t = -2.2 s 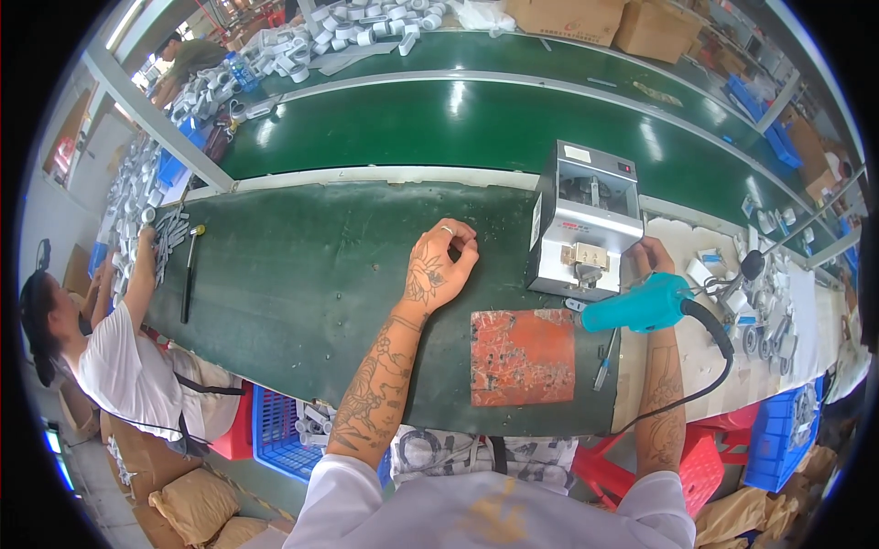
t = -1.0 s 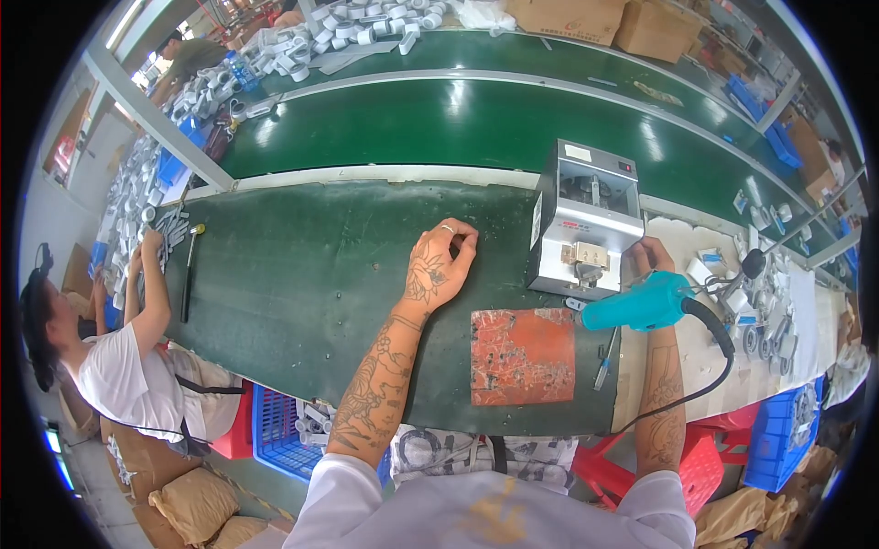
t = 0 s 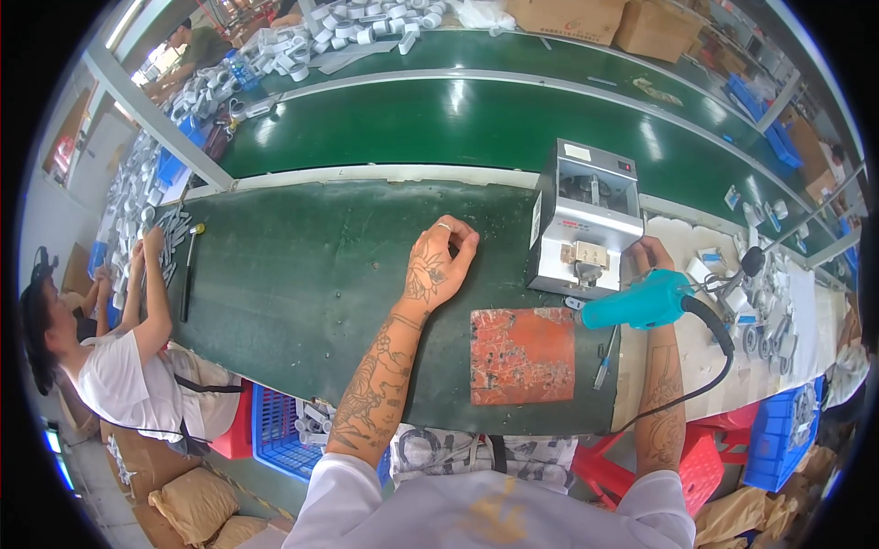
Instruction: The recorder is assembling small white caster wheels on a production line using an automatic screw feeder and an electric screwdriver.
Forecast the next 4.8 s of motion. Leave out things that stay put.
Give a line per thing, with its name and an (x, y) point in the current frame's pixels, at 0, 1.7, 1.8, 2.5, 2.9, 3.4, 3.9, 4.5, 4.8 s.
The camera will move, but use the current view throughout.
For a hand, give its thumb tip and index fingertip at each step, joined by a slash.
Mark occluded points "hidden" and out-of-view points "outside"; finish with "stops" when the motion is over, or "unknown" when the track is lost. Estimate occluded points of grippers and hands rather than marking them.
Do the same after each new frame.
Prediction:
right hand: (633, 244)/(631, 239) (632, 243)/(629, 237) (632, 243)/(630, 237) (631, 243)/(628, 240) (632, 242)/(628, 239) (632, 242)/(628, 239) (633, 240)/(630, 237) (696, 252)/(681, 249) (639, 515)/(627, 498)

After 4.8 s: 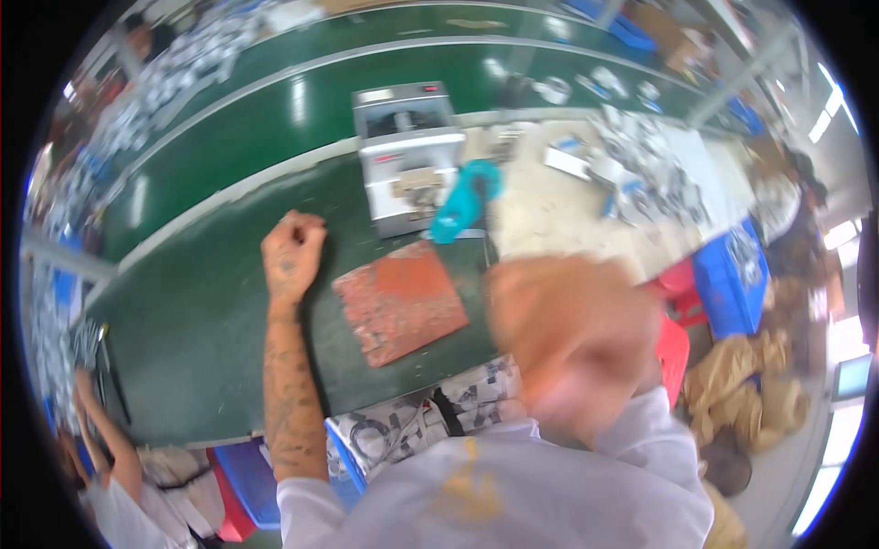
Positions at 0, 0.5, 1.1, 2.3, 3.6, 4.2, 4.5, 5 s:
white caster wheel with blue label: (551, 89) (551, 89) (551, 89) (551, 89) (675, 133) hidden hidden hidden
left hand: (317, 225)/(318, 224) (302, 221)/(307, 218) (317, 215)/(314, 215) (321, 225)/(313, 234) (305, 222)/(301, 231) (331, 220)/(323, 216) (333, 221)/(326, 224) (323, 228)/(317, 229)
right hand: (547, 404)/(535, 392) (305, 489)/(324, 447) (359, 506)/(354, 452) (524, 80)/(540, 57) (660, 134)/(679, 120) (657, 173)/(662, 153) (662, 176)/(665, 155) (634, 180)/(642, 166)

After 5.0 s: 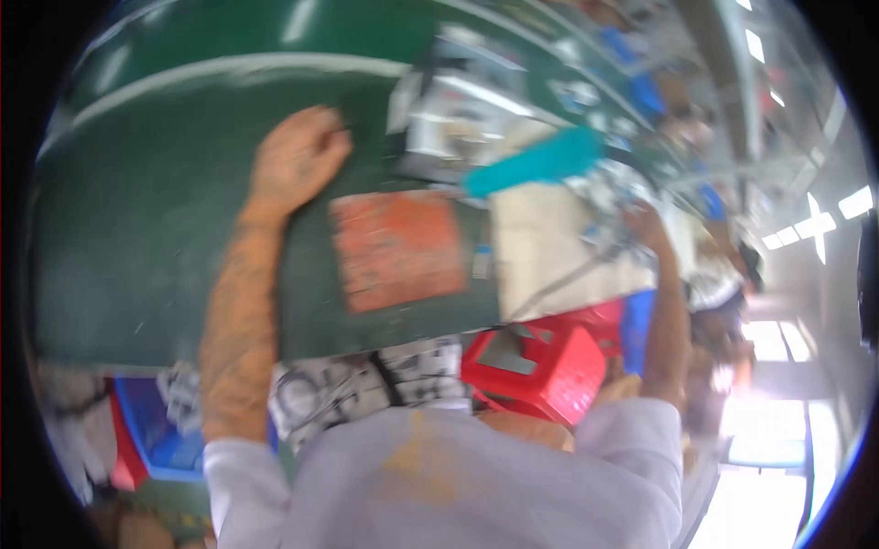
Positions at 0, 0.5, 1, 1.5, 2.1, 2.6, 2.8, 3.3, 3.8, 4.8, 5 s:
white caster wheel with blue label: (577, 96) (577, 96) (577, 96) (577, 96) (551, 82) (589, 91) (633, 133) (629, 212) (612, 218) stops
left hand: (331, 138)/(322, 137) (331, 129)/(321, 134) (326, 126)/(320, 130) (304, 124)/(296, 128) (280, 127)/(273, 134) (296, 118)/(285, 129) (308, 114)/(294, 126) (318, 121)/(307, 129) (317, 125)/(308, 131) stops
right hand: (610, 211)/(620, 202) (610, 231)/(626, 213) (621, 228)/(630, 216) (572, 132)/(582, 125) (558, 86)/(566, 70) (580, 105)/(597, 92) (615, 139)/(639, 123) (625, 225)/(643, 202) (609, 229)/(621, 207) (549, 193)/(560, 171) (507, 184)/(513, 165)

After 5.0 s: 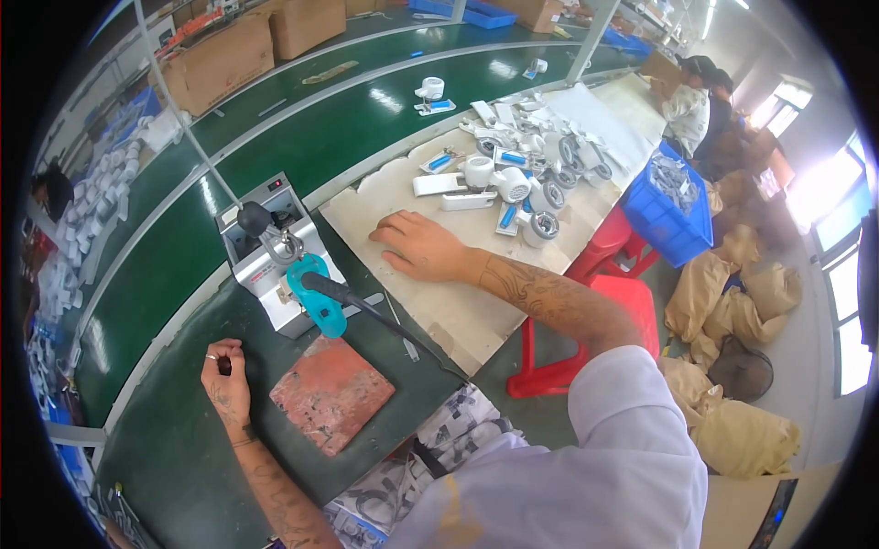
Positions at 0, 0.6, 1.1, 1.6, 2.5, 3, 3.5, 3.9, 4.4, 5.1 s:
left hand: (235, 347)/(235, 353) (234, 352)/(234, 358) (235, 349)/(233, 357) (233, 351)/(233, 360) (226, 345)/(221, 351) (226, 344)/(225, 340) (223, 344)/(221, 339) (227, 343)/(227, 340) (231, 342)/(231, 338) (232, 341)/(231, 333)

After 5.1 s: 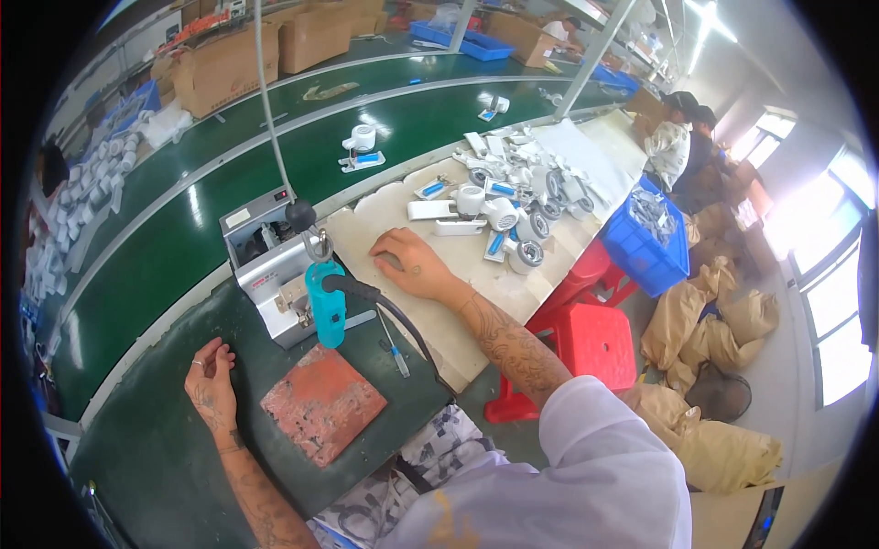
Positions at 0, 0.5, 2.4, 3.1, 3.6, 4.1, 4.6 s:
white caster wheel with blue label: (361, 145) (361, 145) (361, 145) (434, 124) (502, 111) (563, 171) (561, 171)
left hand: (220, 347)/(219, 339) (224, 346)/(222, 338) (237, 348)/(236, 340) (242, 327)/(239, 318) (225, 343)/(225, 338) stops
right hand: (381, 262)/(379, 255) (384, 262)/(382, 255) (383, 235)/(380, 230) (359, 136)/(359, 116) (497, 111)/(522, 101) (554, 168)/(581, 166) (560, 175)/(569, 162)

